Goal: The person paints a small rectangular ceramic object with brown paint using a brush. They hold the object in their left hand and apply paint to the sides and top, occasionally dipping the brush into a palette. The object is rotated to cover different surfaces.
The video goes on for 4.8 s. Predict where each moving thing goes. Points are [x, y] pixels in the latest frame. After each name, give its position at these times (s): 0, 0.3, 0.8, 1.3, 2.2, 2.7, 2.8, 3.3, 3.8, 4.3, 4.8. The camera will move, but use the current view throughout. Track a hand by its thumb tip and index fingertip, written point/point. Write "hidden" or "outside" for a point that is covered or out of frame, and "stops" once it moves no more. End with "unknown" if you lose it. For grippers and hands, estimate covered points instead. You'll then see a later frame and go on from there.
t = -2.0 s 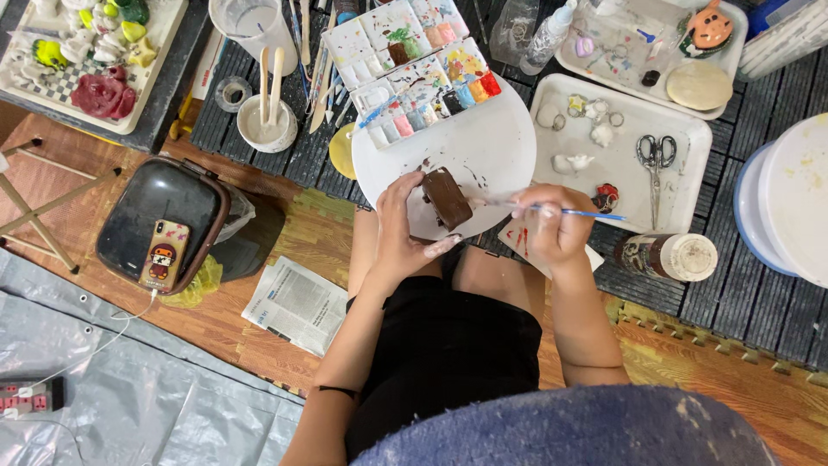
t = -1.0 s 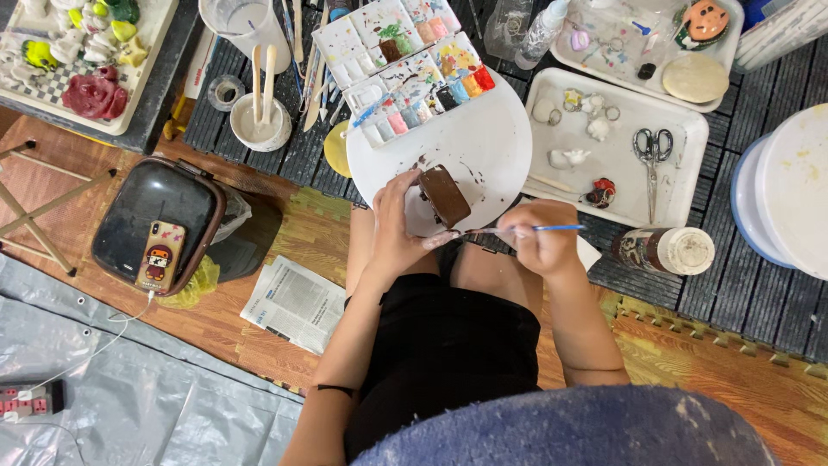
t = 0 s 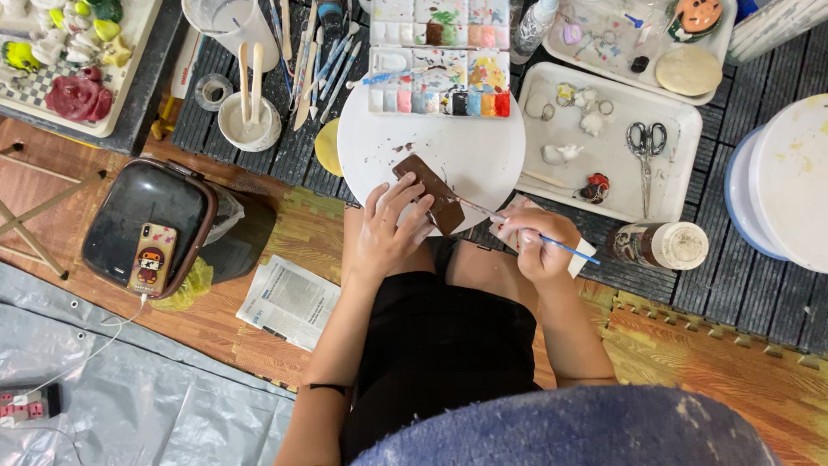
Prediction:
blue-handled paintbrush: [525, 230] [518, 234] [509, 241] [512, 244] [527, 224] [528, 216] [525, 216] [531, 193] [503, 63] [486, 51] [516, 209]
left hand: [430, 221]/[430, 196] [429, 218]/[425, 197] [427, 222]/[418, 201] [422, 219]/[416, 202] [422, 216]/[421, 199] [420, 214]/[427, 199] [413, 214]/[433, 199] [422, 213]/[450, 197] [424, 253]/[427, 210] [404, 205]/[390, 165] [409, 194]/[400, 169]
right hand: [528, 230]/[514, 221] [524, 231]/[512, 224] [510, 244]/[504, 234] [515, 248]/[506, 238] [532, 221]/[520, 216] [542, 210]/[527, 211] [538, 211]/[525, 212] [549, 189]/[531, 191] [504, 67]/[504, 58] [479, 48]/[476, 46] [514, 201]/[498, 201]

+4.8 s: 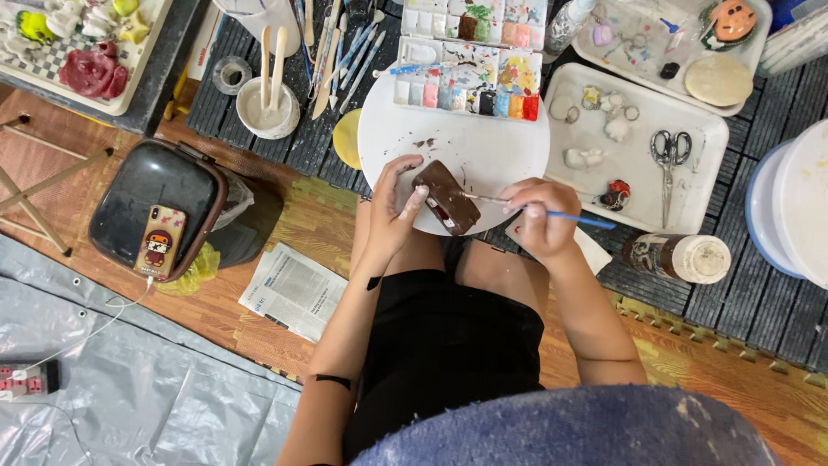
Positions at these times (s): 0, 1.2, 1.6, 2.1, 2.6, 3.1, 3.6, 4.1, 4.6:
blue-handled paintbrush: [537, 210] [540, 212] [542, 212] [545, 188] [538, 202] [551, 200] [541, 223] [542, 250] [542, 249]
right hand: [536, 202]/[518, 201] [528, 202]/[507, 207] [538, 205]/[515, 209] [557, 175]/[532, 191] [558, 185]/[530, 200] [565, 188]/[539, 201] [556, 213]/[531, 218] [550, 255]/[527, 238] [553, 245]/[532, 235]

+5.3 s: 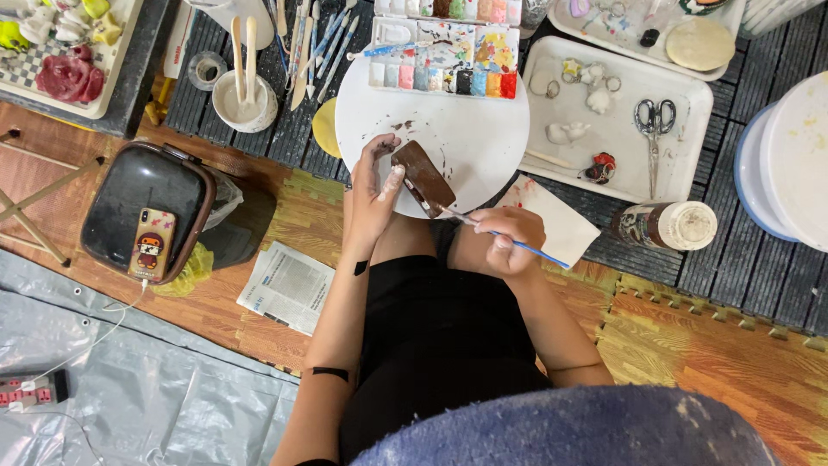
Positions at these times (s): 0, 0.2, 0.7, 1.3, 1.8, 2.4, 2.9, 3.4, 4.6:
blue-handled paintbrush: [499, 236] [516, 232] [525, 202] [531, 190] [552, 168] [516, 178] [492, 165] [486, 160] [526, 152]
left hand: [404, 168]/[393, 139] [402, 167]/[392, 139] [405, 166]/[394, 137] [408, 170]/[396, 142] [405, 174]/[398, 147] [408, 189]/[405, 159] [412, 191]/[405, 159] [405, 195]/[403, 158] [405, 194]/[404, 158]
right hand: [503, 239]/[486, 226] [519, 231]/[499, 223] [533, 191]/[510, 199] [537, 176]/[516, 189] [563, 155]/[540, 161] [501, 169]/[488, 175] [485, 159]/[475, 167] [475, 151]/[463, 159] [514, 144]/[497, 159]

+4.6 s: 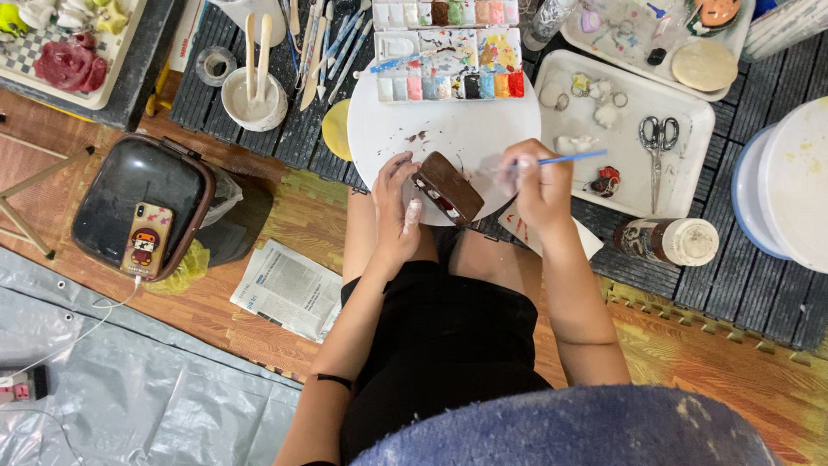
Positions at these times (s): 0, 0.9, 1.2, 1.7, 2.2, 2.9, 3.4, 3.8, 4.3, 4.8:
blue-handled paintbrush: [537, 162] [560, 170] [557, 175] [538, 182] [542, 189] [497, 20] [479, 4] [540, 129] [527, 229] [541, 231]
left hand: [417, 199]/[415, 163] [462, 236]/[410, 165] [463, 225]/[408, 161] [461, 226]/[415, 172] [405, 196]/[423, 199] [412, 193]/[423, 190] [412, 198]/[424, 194] [401, 191]/[423, 192] [416, 197]/[428, 195] [421, 201]/[434, 197]
right hand: [526, 154]/[507, 167] [565, 167]/[549, 163] [564, 172]/[547, 170] [540, 181]/[527, 179] [549, 189]/[530, 187] [487, 14]/[487, 12] [470, 2]/[471, 2] [542, 121]/[524, 123] [521, 220]/[507, 216] [545, 232]/[520, 221]

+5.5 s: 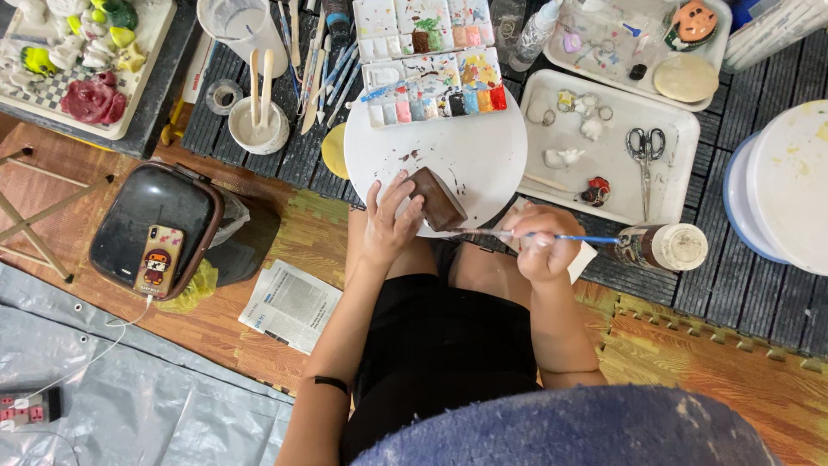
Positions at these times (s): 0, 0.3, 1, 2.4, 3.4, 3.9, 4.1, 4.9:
brown rectangular ceramic piece: [436, 199] [436, 200] [435, 197] [398, 193] [388, 172] stops
blue-handled paintbrush: [534, 236] [538, 210] [529, 214] [503, 203] [486, 205] [505, 177] [502, 188] [508, 183]
left hand: [415, 204]/[420, 197] [418, 206]/[422, 198] [410, 203]/[417, 195] [397, 233]/[392, 183] [358, 209]/[408, 164] [363, 211]/[405, 162] [368, 211]/[403, 162] [369, 215]/[404, 163]
right hand: [544, 237]/[520, 229] [541, 204]/[521, 207] [532, 209]/[516, 212] [525, 189]/[506, 197] [491, 197]/[481, 201] [521, 170]/[507, 173] [512, 182]/[498, 186] [522, 175]/[508, 180]

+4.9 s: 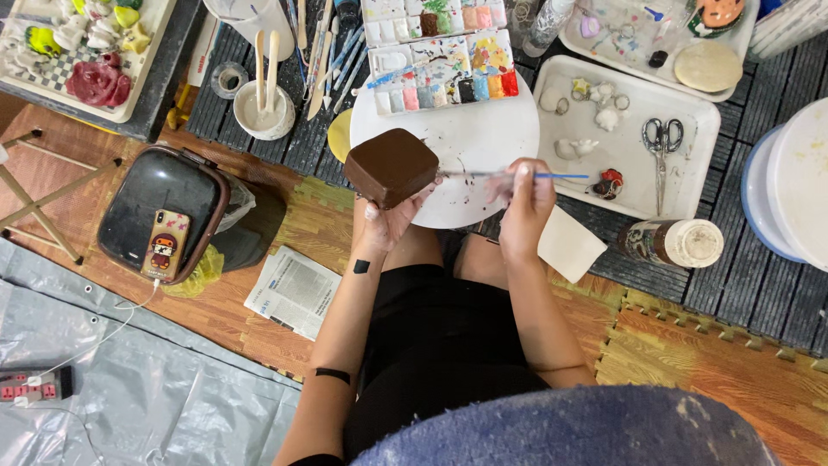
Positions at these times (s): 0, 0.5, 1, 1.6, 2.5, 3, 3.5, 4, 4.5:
brown rectangular ceramic piece: [391, 167] [388, 168] [387, 166] [385, 165] [386, 154] [398, 150] [398, 155] [399, 156] [408, 163]
blue-handled paintbrush: [512, 175] [481, 192] [473, 203] [472, 207] [480, 206] [489, 176] [498, 168] [514, 179] [506, 184]
left hand: [369, 208]/[406, 154] [368, 207]/[407, 157] [366, 208]/[403, 156] [365, 204]/[401, 152] [352, 168]/[421, 163] [363, 158]/[437, 161] [365, 162]/[431, 170] [364, 164]/[433, 169] [382, 189]/[441, 161]
right hand: [527, 166]/[513, 172] [482, 184]/[473, 187] [476, 198]/[466, 197] [477, 203]/[467, 204] [481, 203]/[471, 199] [481, 171]/[475, 168] [500, 161]/[488, 163] [512, 170]/[502, 172] [519, 180]/[504, 180]

